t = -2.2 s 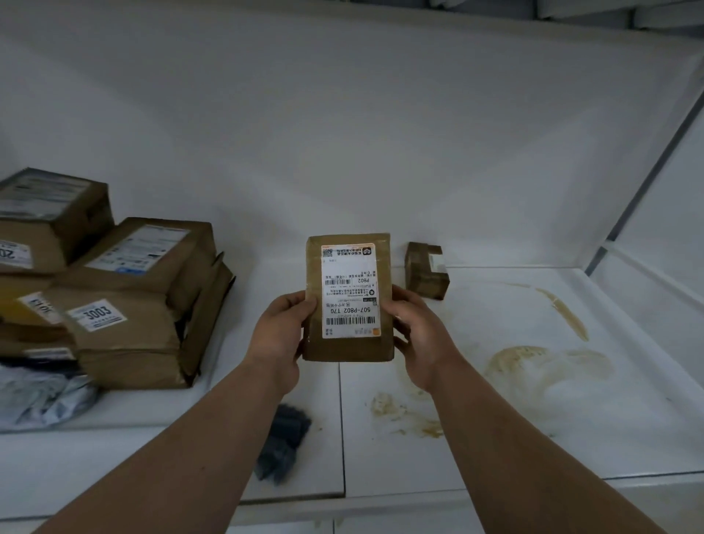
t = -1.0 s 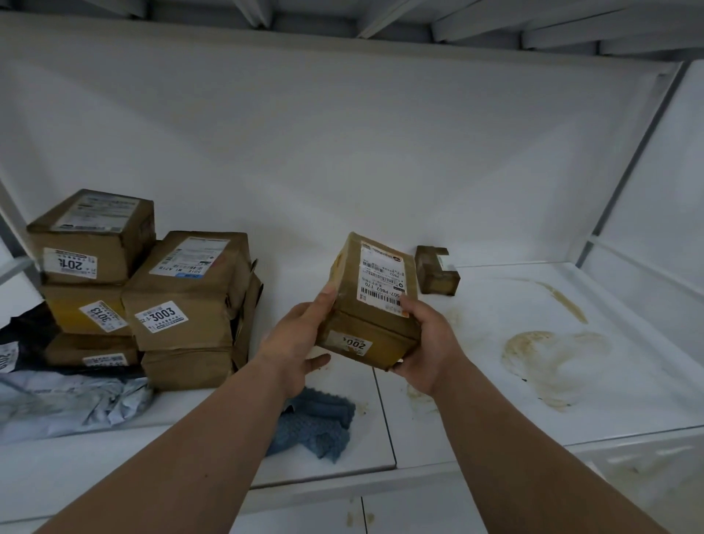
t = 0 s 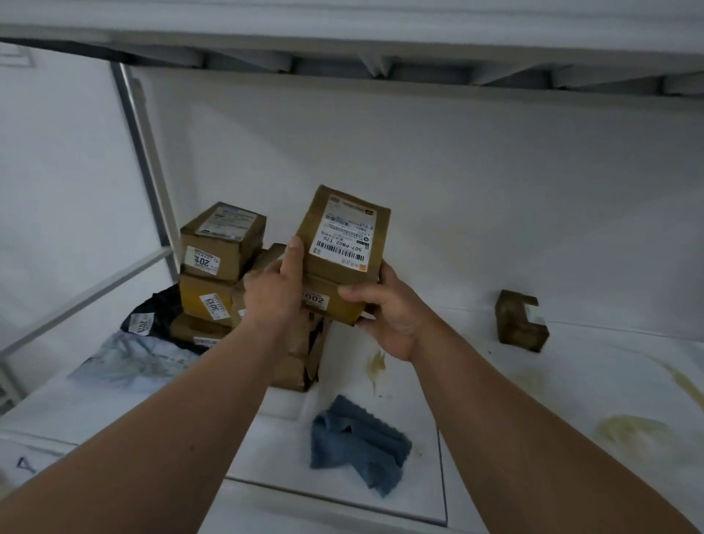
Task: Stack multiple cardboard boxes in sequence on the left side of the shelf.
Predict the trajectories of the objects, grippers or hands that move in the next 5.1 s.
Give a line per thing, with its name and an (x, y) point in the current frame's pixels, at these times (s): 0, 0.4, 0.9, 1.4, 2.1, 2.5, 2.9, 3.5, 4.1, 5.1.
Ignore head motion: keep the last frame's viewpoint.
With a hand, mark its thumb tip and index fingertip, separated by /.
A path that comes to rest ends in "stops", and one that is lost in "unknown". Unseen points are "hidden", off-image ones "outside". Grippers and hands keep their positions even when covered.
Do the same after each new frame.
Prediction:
cardboard box with yellow tape, labeled 002: (341, 253) (296, 225) (292, 247) stops
small brown cardboard box with blue-white label: (521, 320) (521, 320) (521, 320) (521, 320) (521, 320) (520, 319) (518, 318) (506, 338) (470, 331) (469, 355)
left hand: (295, 231)/(300, 256) (246, 218)/(251, 230) (244, 236)/(244, 219) (345, 229)/(340, 207) (482, 330)/(476, 314) (481, 323)/(476, 319) (493, 327)/(489, 319) (493, 331)/(497, 329) (458, 359)/(454, 324) (462, 352)/(459, 333)
right hand: (336, 297)/(347, 256) (287, 258)/(315, 233) (295, 261)/(312, 246) (366, 282)/(364, 283) (519, 348)/(516, 338) unknown

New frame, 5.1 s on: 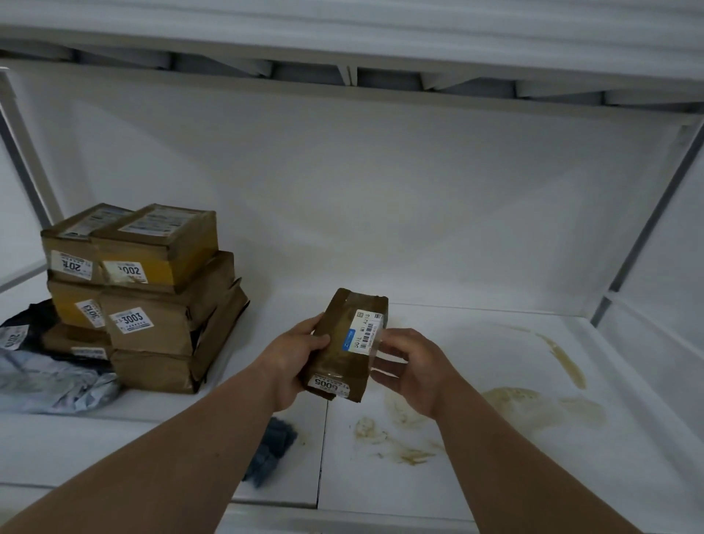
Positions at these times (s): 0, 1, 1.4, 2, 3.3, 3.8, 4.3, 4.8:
small brown cardboard box with blue-white label: (347, 344) (296, 334) (206, 360) (23, 303) (91, 208) stops
left hand: (327, 340)/(331, 322) (251, 312)/(243, 326) (152, 339)/(148, 344) outside (14, 214)/(24, 202) (24, 247)/(33, 243) (63, 300)/(58, 307) (134, 369)/(139, 369)
right hand: (378, 334)/(377, 339) (337, 321)/(334, 332) (225, 375)/(227, 382) (16, 324)/(41, 319) (32, 240)/(77, 204) (32, 257)/(80, 221) (47, 313)/(39, 313) (154, 370)/(153, 367)

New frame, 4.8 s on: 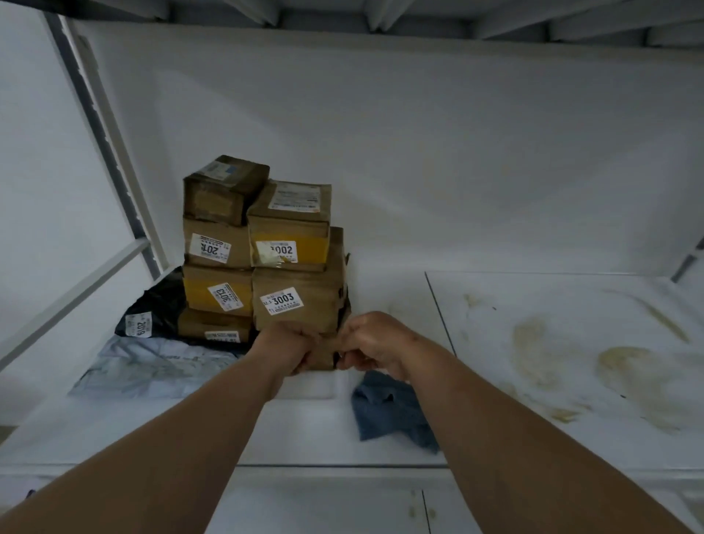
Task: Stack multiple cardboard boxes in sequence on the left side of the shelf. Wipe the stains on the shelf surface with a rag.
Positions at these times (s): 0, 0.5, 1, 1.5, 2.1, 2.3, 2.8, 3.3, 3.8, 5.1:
blue rag: (391, 410) (390, 410) (379, 414) (382, 393) (419, 382) (412, 372) (407, 427) (380, 446) (391, 440) (388, 389)
left hand: (306, 349)/(318, 349) (396, 401)/(395, 383) (377, 397)/(384, 396) (404, 325)/(406, 330) (464, 376)/(459, 368) (445, 363)/(443, 368) (386, 419)/(377, 398) (377, 453)/(372, 454) (379, 407)/(382, 420) (403, 377)/(396, 380)
right hand: (333, 349)/(333, 346) (439, 418)/(431, 399) (436, 397)/(430, 401) (427, 376)/(422, 382) (465, 315)/(462, 323) (469, 318)/(471, 328) (447, 395)/(431, 373) (411, 443)/(398, 438) (421, 416)/(414, 410) (411, 393)/(409, 404)

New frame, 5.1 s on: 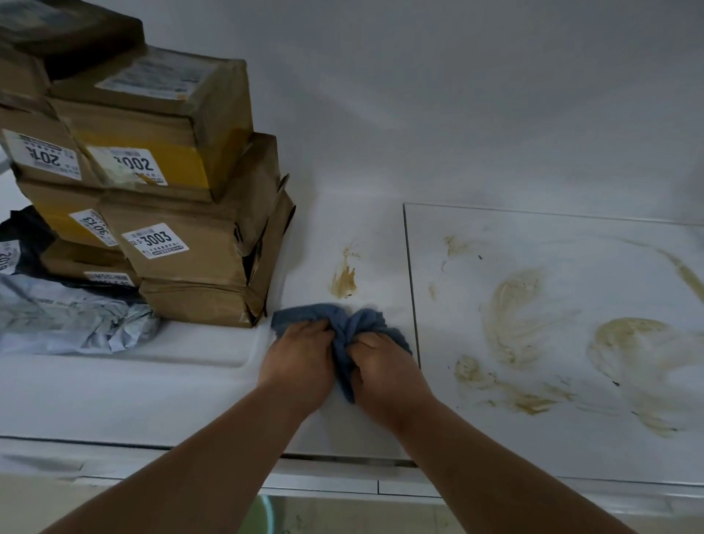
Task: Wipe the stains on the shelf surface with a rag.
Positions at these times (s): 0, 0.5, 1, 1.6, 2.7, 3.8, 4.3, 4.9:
blue rag: (342, 338) (351, 278) (360, 322) (369, 377) (344, 285) (349, 218) (373, 201) (380, 265)
left hand: (335, 343)/(335, 340) (349, 294)/(342, 264) (344, 334)/(346, 302) (352, 396)/(361, 366) (346, 304)/(336, 269) (356, 241)/(349, 215) (368, 214)/(361, 207) (377, 287)/(370, 264)
right hand: (343, 363)/(344, 372) (357, 301)/(359, 268) (364, 353)/(362, 312) (370, 432)/(358, 386) (357, 319)/(351, 279) (355, 246)/(352, 215) (379, 222)/(385, 198) (386, 290)/(384, 261)

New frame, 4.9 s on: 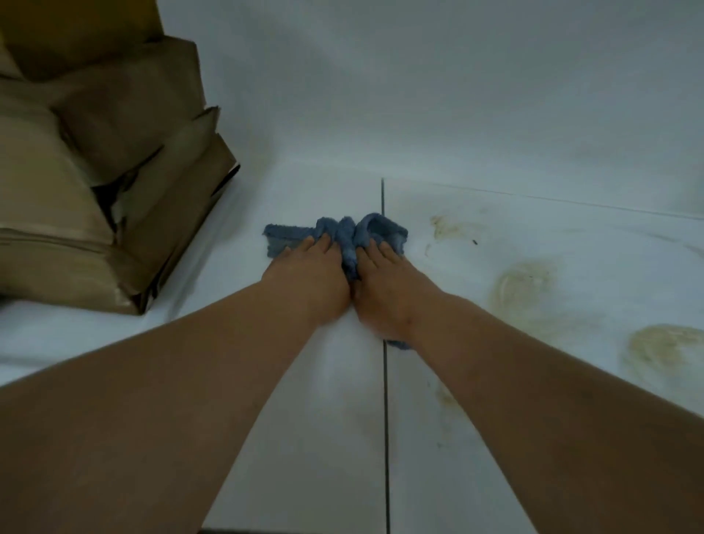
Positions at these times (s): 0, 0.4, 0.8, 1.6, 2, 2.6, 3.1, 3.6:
blue rag: (344, 242) (339, 325) (337, 427) outside (493, 514) (489, 424) (457, 404) (426, 352)
left hand: (339, 271)/(333, 243) (334, 374)/(335, 312) (318, 484)/(330, 437) (429, 463)/(380, 438) (429, 513)/(430, 496) (456, 464)/(457, 444) (436, 412)/(440, 401) (416, 388)/(408, 344)
right hand: (349, 275)/(351, 239) (349, 384)/(352, 322) (358, 517)/(350, 423) (577, 449)/(555, 416) outside/(464, 528) (534, 459)/(520, 426) (480, 462)/(449, 402) (448, 409)/(419, 346)

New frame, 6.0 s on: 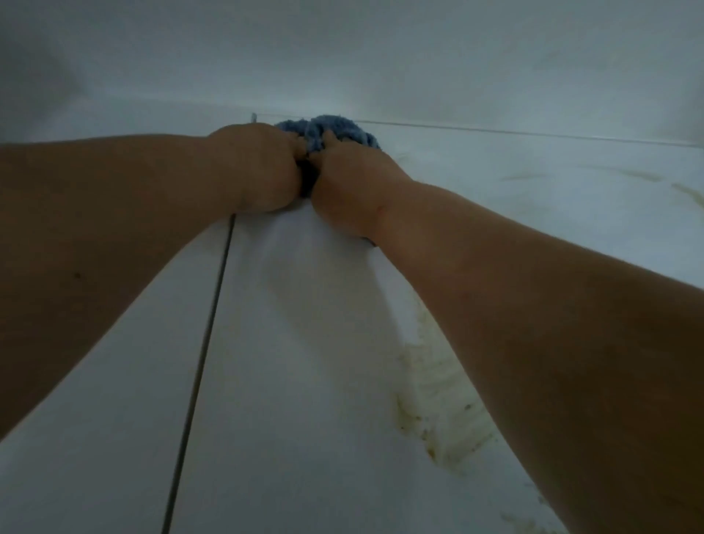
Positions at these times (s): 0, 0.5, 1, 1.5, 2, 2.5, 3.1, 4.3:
blue rag: (319, 140) (379, 129) (416, 161) (438, 255) (464, 255) (441, 303) (457, 410) outside
left hand: (306, 179)/(301, 169) (371, 146)/(365, 142) (395, 184)/(389, 183) (412, 245)/(396, 250) (442, 183)/(465, 209) (440, 284)/(402, 281) (410, 399)/(396, 444) outside
right hand: (318, 183)/(313, 142) (380, 167)/(368, 129) (432, 184)/(417, 173) (474, 246)/(443, 243) (552, 166)/(511, 160) (462, 312)/(474, 330) (485, 420)/(483, 395) outside

